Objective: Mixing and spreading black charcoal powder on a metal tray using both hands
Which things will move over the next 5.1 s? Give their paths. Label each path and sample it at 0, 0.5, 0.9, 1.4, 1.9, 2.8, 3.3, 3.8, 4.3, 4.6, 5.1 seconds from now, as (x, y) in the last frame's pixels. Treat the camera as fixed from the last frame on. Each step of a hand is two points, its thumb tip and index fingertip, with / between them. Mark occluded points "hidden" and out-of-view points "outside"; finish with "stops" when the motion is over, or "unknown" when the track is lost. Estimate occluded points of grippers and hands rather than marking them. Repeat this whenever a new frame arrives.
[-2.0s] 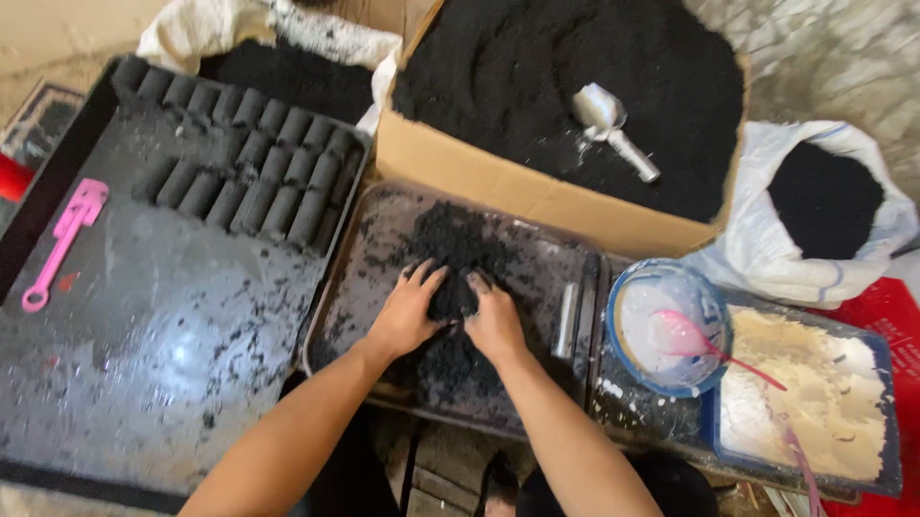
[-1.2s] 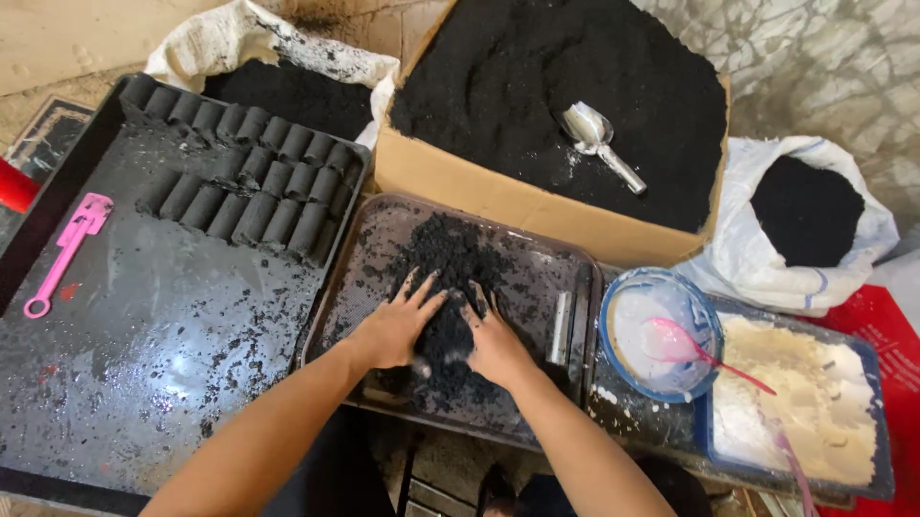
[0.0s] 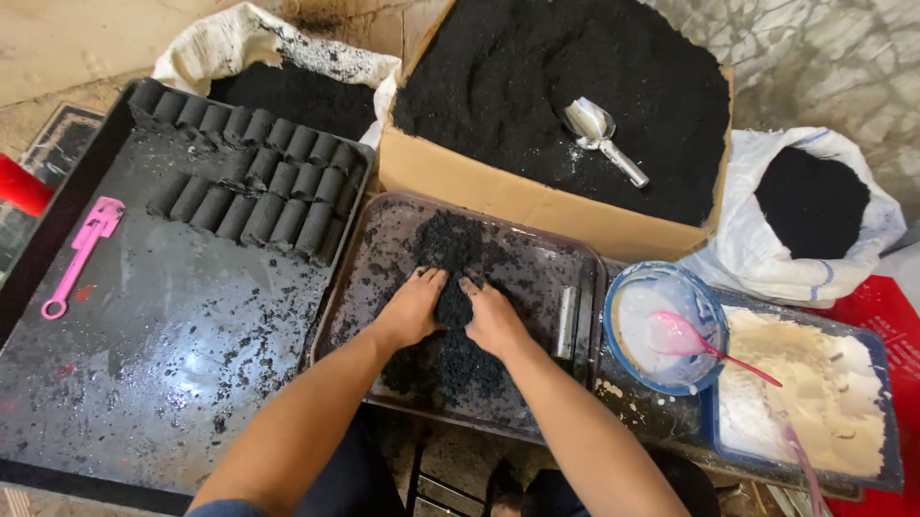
left hand: (440, 328)/(444, 280) (436, 316)/(445, 283) (450, 344)/(397, 281) (444, 330)/(442, 274) (439, 315)/(454, 278) (428, 357)/(446, 305) (454, 327)/(454, 266) (431, 326)/(429, 245) (441, 321)/(454, 275) (464, 289)/(433, 227) (452, 345)/(451, 263)
right hand: (477, 317)/(463, 282) (460, 322)/(466, 277) (460, 340)/(495, 329) (464, 311)/(464, 284) (471, 314)/(476, 277) (486, 346)/(466, 290) (455, 318)/(463, 286) (488, 309)/(498, 266) (481, 320)/(464, 281) (494, 275)/(506, 237) (466, 340)/(468, 286)

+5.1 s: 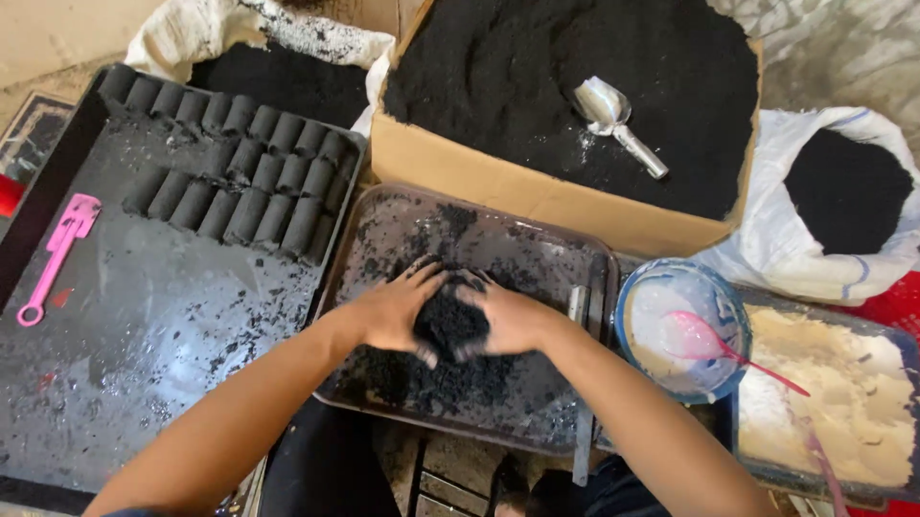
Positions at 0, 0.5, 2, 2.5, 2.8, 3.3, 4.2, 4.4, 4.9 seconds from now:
left hand: (449, 369)/(448, 273) (434, 314)/(450, 271) (456, 379)/(448, 292) (443, 360)/(445, 290) (433, 336)/(446, 285) (422, 300)/(445, 265) (423, 313)/(444, 283) (429, 322)/(445, 292) (422, 341)/(440, 280)
right hand: (464, 363)/(468, 298) (477, 326)/(462, 288) (450, 308)/(465, 281) (471, 341)/(460, 300) (470, 331)/(462, 291) (500, 306)/(493, 269) (486, 315)/(481, 279) (480, 312)/(482, 283) (481, 308)/(494, 268)

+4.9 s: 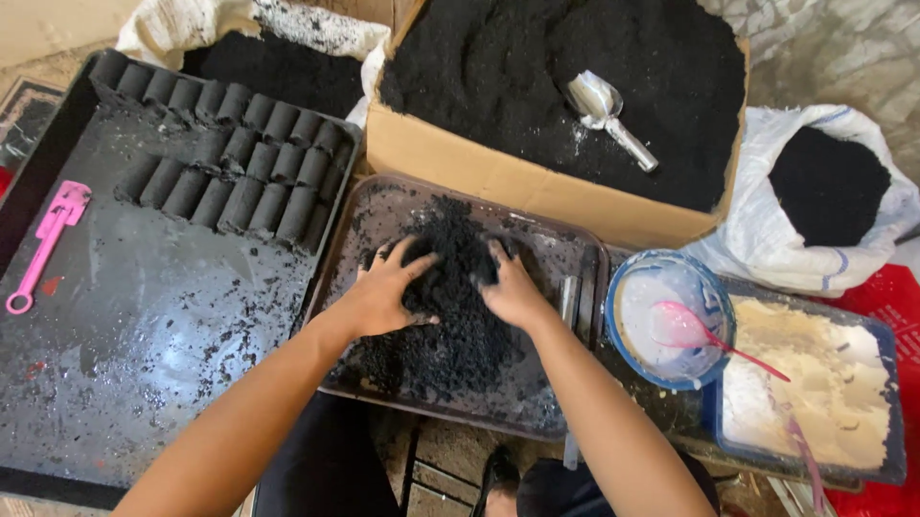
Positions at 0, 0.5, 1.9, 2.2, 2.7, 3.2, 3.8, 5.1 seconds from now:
damp black charcoal mixture: (451, 299) (450, 305) (456, 305) (457, 316) (453, 311) (453, 315) (454, 318) (456, 302)
left hand: (419, 320)/(437, 261) (447, 352)/(446, 273) (465, 328)/(453, 254) (443, 371)/(452, 277) (440, 330)/(456, 275) (424, 275)/(450, 247) (437, 285)/(453, 261) (451, 378)/(419, 277)
right hand: (478, 289)/(490, 251) (474, 319)/(452, 263) (447, 293)/(456, 266) (467, 364)/(470, 309) (476, 329)/(466, 296) (491, 307)/(487, 281) (495, 305)/(485, 272) (460, 248)/(465, 219)

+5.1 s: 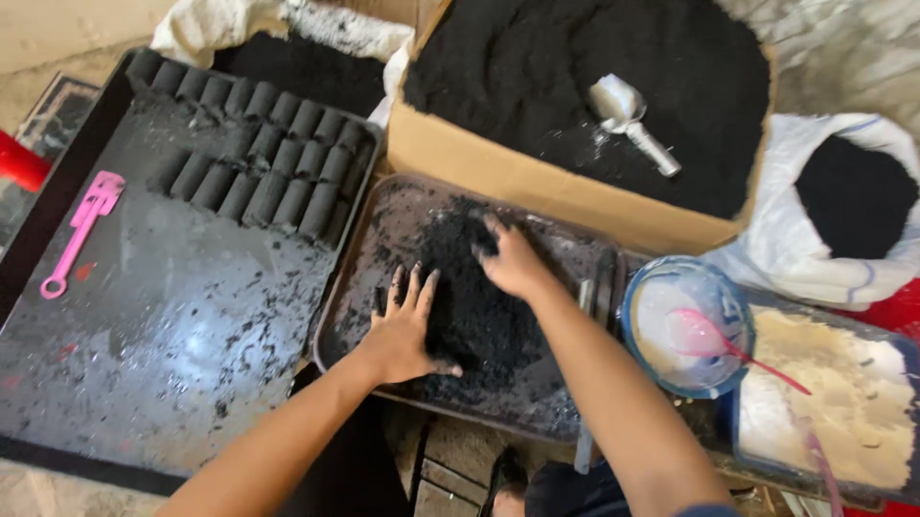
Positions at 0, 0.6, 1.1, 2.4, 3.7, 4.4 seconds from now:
damp black charcoal mixture: (471, 302) (459, 312) (461, 302) (466, 318) (461, 319) (465, 303)
left hand: (465, 376)/(436, 276) (464, 362)/(430, 273) (430, 291)/(452, 255) (463, 363)/(460, 281) (447, 342)/(457, 288) (480, 338)/(443, 259)
right hand: (476, 248)/(481, 220) (464, 337)/(457, 280) (484, 288)/(473, 254) (483, 351)/(477, 295) (482, 349)/(482, 296) (462, 314)/(472, 273)

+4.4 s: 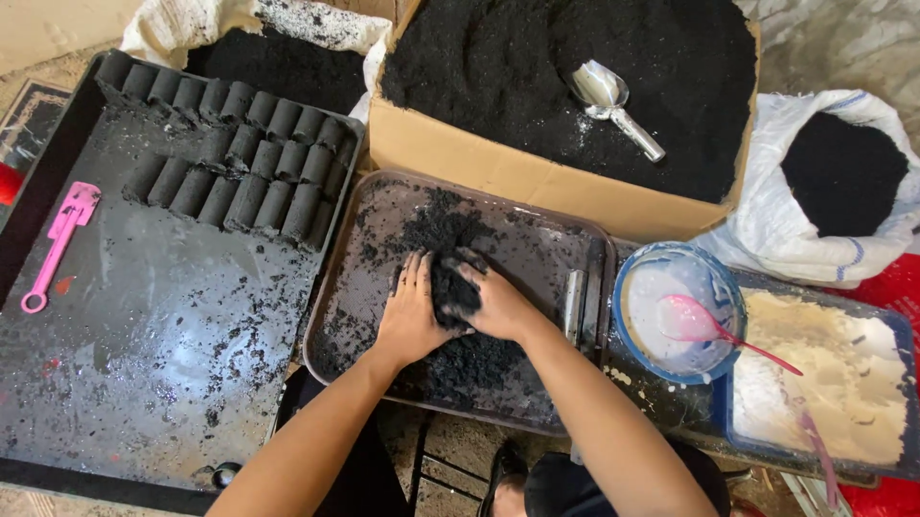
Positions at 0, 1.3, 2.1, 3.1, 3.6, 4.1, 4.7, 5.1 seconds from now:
left hand: (470, 333)/(430, 255) (437, 300)/(447, 256) (425, 307)/(442, 268) (462, 286)/(417, 240) (472, 227)/(448, 203) (462, 322)/(458, 253) (451, 317)/(456, 280) (445, 341)/(453, 267)
right hand: (452, 311)/(461, 268) (482, 300)/(472, 265) (487, 328)/(482, 277) (473, 300)/(496, 288) (471, 235)/(471, 218) (478, 320)/(474, 277) (486, 314)/(477, 275) (490, 327)/(469, 274)

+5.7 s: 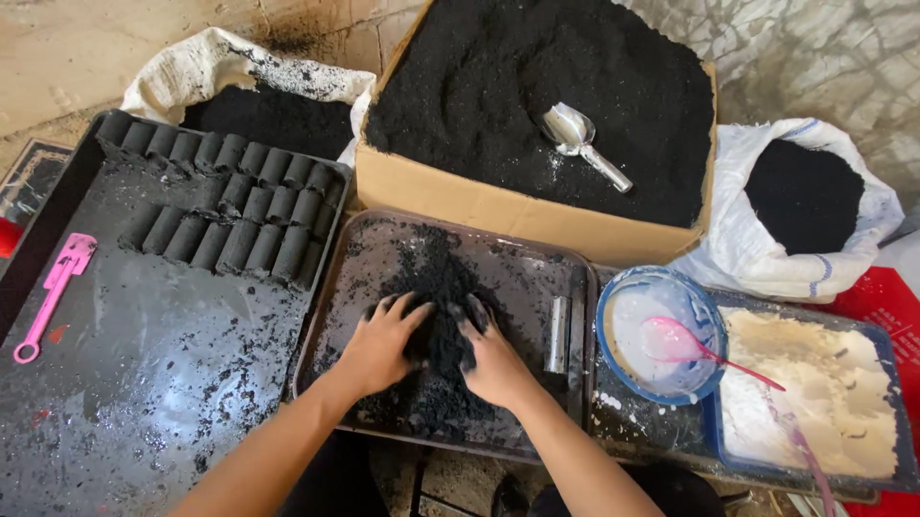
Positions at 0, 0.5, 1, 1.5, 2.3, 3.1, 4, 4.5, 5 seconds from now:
damp black charcoal mixture: (443, 333) (445, 313) (441, 336) (439, 328) (440, 342) (433, 342) (430, 340) (432, 334) (438, 334)
left hand: (424, 365)/(431, 308) (445, 308)/(397, 267) (443, 386)/(441, 288) (425, 329)/(438, 279) (422, 329)/(424, 305) (418, 313)/(425, 289) (426, 330)/(433, 285) (439, 384)/(384, 310) (417, 338)/(427, 316)
right hand: (468, 362)/(453, 313) (459, 295)/(481, 288) (449, 375)/(441, 310) (467, 331)/(449, 292) (473, 329)/(477, 311) (461, 327)/(467, 296) (453, 344)/(465, 295) (465, 345)/(480, 330) (464, 343)/(455, 313)

